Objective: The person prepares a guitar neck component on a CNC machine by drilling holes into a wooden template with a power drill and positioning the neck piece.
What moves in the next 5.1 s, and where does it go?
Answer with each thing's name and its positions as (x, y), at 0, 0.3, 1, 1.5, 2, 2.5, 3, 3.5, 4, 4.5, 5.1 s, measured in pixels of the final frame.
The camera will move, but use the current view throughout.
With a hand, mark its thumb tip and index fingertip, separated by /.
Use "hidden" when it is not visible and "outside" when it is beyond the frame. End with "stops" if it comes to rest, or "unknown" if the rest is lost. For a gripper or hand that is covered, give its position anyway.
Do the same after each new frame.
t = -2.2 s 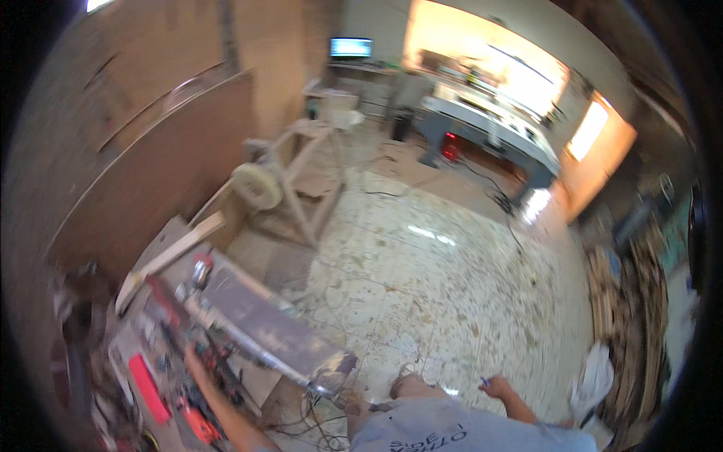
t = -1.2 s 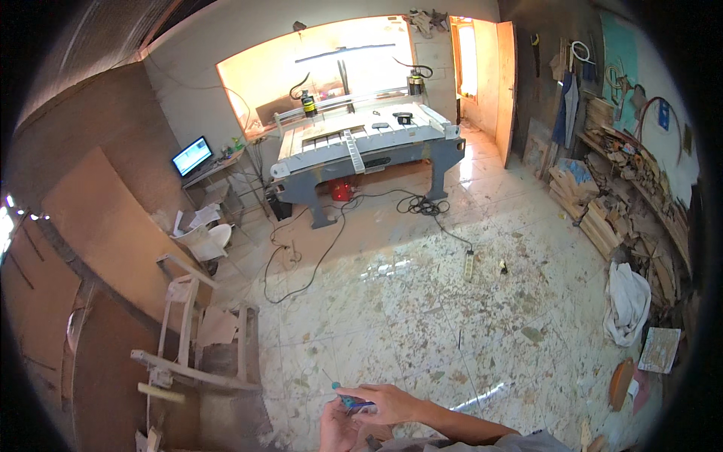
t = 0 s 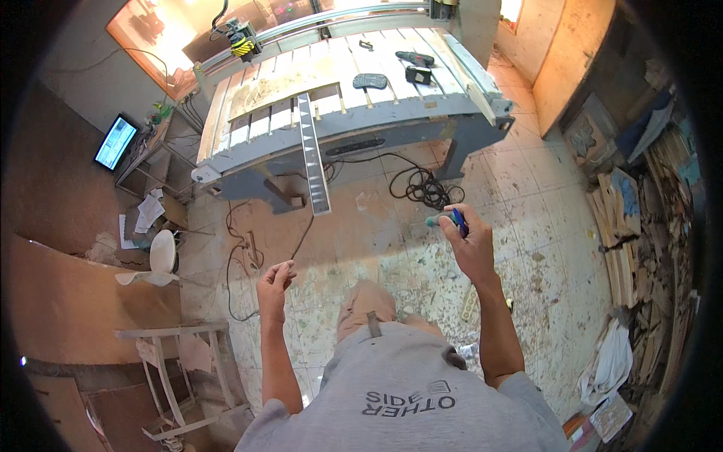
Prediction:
blue pen: (460, 221) (430, 122) (373, 40) (353, 39) (348, 42) stops
green-handled screwdriver: (435, 220) (412, 126) (368, 44) (352, 46) stops
left hand: (284, 265)/(291, 264) (277, 176)/(283, 177) (331, 67)/(331, 69) (348, 66)/(348, 67) (345, 63)/(347, 64) (346, 63)/(347, 65) (346, 66)/(346, 68) (342, 66)/(341, 67) (340, 68)/(339, 68) (348, 67)/(348, 68) (345, 66)/(345, 67)
right hand: (443, 220)/(449, 215) (416, 120)/(423, 122) (369, 42)/(372, 41) (353, 41)/(356, 41) stops

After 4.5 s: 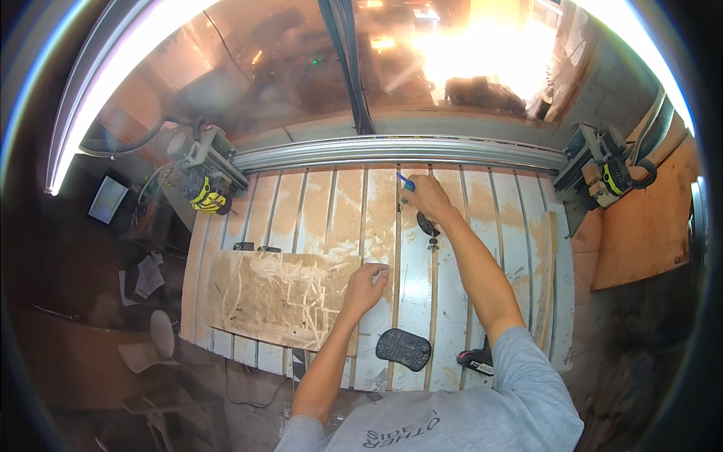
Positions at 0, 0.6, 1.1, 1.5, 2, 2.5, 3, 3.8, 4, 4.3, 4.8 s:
green-handled screwdriver: (403, 200) (401, 198) (404, 199) (403, 196) (403, 194) (404, 192) (404, 192) (405, 188) (406, 187) (405, 185) (407, 182)
left hand: (385, 275)/(385, 267) (379, 275)/(380, 269) (376, 278)/(376, 270) (375, 279)/(375, 272) (374, 280)/(372, 272) stops
right hand: (404, 192)/(412, 192) (401, 187)/(408, 185) (404, 189)/(413, 190) (404, 189)/(413, 191) (404, 186)/(413, 187) (406, 185)/(413, 186) (406, 184)/(415, 186) (406, 181)/(416, 188) (408, 180)/(417, 187) (406, 178)/(412, 178) (406, 174)/(414, 174)

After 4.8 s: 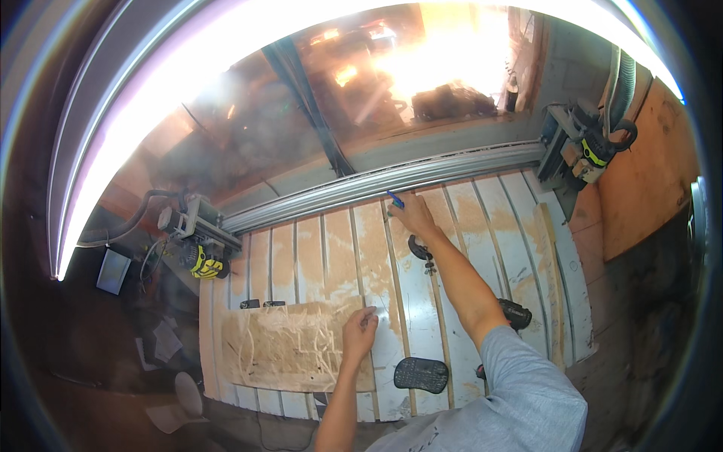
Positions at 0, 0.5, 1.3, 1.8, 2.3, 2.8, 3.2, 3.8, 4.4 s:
blue pen: (395, 199) (400, 201) (392, 203) (395, 201) (396, 199) (393, 202) (437, 218) (471, 373) (473, 371)
green-handled screwdriver: (391, 212) hidden hidden hidden hidden hidden (414, 221) (448, 363) (453, 354)
left hand: (375, 318)/(372, 309) (373, 319)/(370, 311) (373, 318)/(371, 310) (374, 318)/(371, 310) (375, 318)/(371, 310) (372, 318)/(368, 310) (362, 287)/(360, 284) (366, 189)/(357, 182) (348, 178)/(347, 181)
right hand: (388, 206)/(397, 204) (393, 207)/(399, 206) (389, 209)/(389, 198) (389, 206)/(393, 201) (389, 204)/(394, 198) (386, 208)/(390, 199) (417, 220)/(422, 222) (449, 375)/(454, 369) (452, 368)/(461, 360)

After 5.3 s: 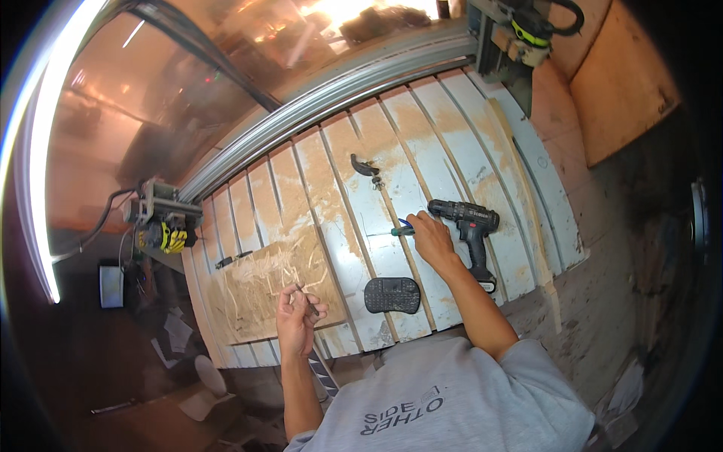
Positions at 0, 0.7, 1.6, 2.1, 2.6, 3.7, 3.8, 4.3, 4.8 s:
blue pen: (404, 224) (418, 257) stops
black cordless drill: (471, 229) (471, 229) (448, 272) (406, 302) (412, 299) (420, 299) (420, 299) (418, 293) (397, 305)
thin metal drill bit: (303, 288) (334, 304) (310, 290) (299, 286) (298, 302) (298, 299) stops
left hand: (298, 293)/(300, 286) (340, 309)/(343, 307) (309, 290)/(315, 286) (298, 288)/(306, 286) (294, 302)/(305, 300) (304, 304)/(318, 304) (304, 305)/(318, 304) (313, 302)/(330, 299) (308, 302)/(322, 292)
right hand: (418, 230)/(413, 224) (424, 237)/(423, 229) (449, 289)/(429, 266) (395, 326)/(395, 317) (403, 328)/(395, 315) (408, 326)/(401, 324) (407, 326)/(401, 324) (407, 320)/(396, 321) (380, 337)/(379, 326)

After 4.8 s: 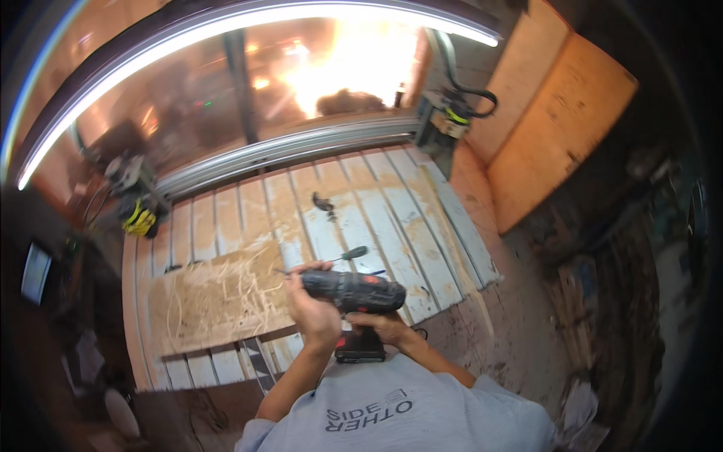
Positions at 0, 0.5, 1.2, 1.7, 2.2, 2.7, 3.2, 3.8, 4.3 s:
black cordless drill: (356, 301) (362, 322) (400, 349) (431, 275) (422, 261) stops
thin metal drill bit: (281, 272) (289, 267) (331, 292) (387, 238) (421, 218) hidden hidden hidden hidden
pale guitar neck with blue vine inlay: (454, 246) (454, 246) (454, 246) (454, 246) (454, 246) (458, 212) (464, 229) (470, 229) (472, 252)
dark guitar neck with triangular inlays: (259, 365) (259, 365) (259, 365) (259, 365) (259, 365) (259, 365) (259, 365) (280, 397) (278, 405)
left hand: (290, 275)/(305, 266) (294, 270)/(306, 275) (359, 297)/(361, 310) (346, 297)/(362, 296) (279, 397)/(281, 390) (247, 434)/(248, 428) outside outside/(294, 450) outside/(281, 451)
right hand: (347, 318)/(345, 311) (351, 331)/(348, 301) (380, 351)/(382, 319) (409, 292)/(416, 260) (420, 267)/(420, 235) (450, 245)/(458, 243) (455, 239)/(459, 246) (464, 238)/(467, 244) (497, 281)/(494, 288)

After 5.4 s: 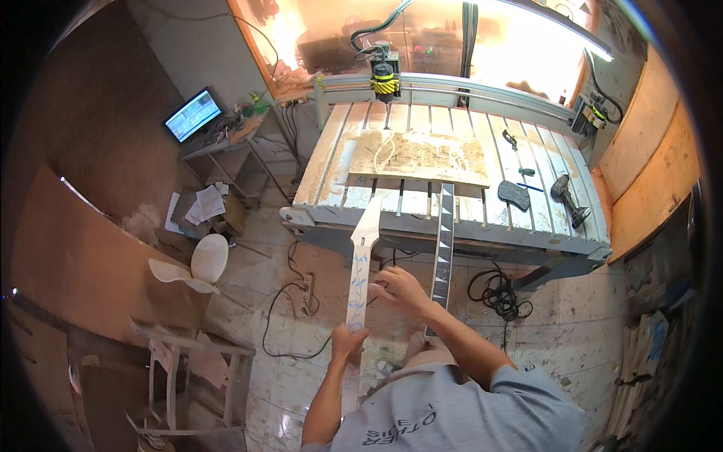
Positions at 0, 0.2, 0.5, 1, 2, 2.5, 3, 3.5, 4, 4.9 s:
pale guitar neck with blue vine inlay: (360, 280) (368, 263) (373, 250) (363, 241) (389, 230) (389, 236) (389, 234) (389, 234) (386, 221) (384, 218)
left hand: (368, 331)/(362, 328) (377, 309)/(369, 309) (381, 295)/(374, 296) (379, 257)/(384, 269) (374, 181)/(375, 192) (373, 192)/(375, 201) (375, 195)/(372, 206) (388, 183)/(398, 175) stops
right hand: (373, 293)/(378, 287) (394, 310)/(398, 311) (383, 306)/(386, 304) (381, 289)/(385, 290) (393, 285)/(391, 290) (392, 291)/(392, 294) (390, 289)/(392, 293) (394, 289)/(393, 293) (390, 271)/(394, 283) (388, 270)/(392, 283)

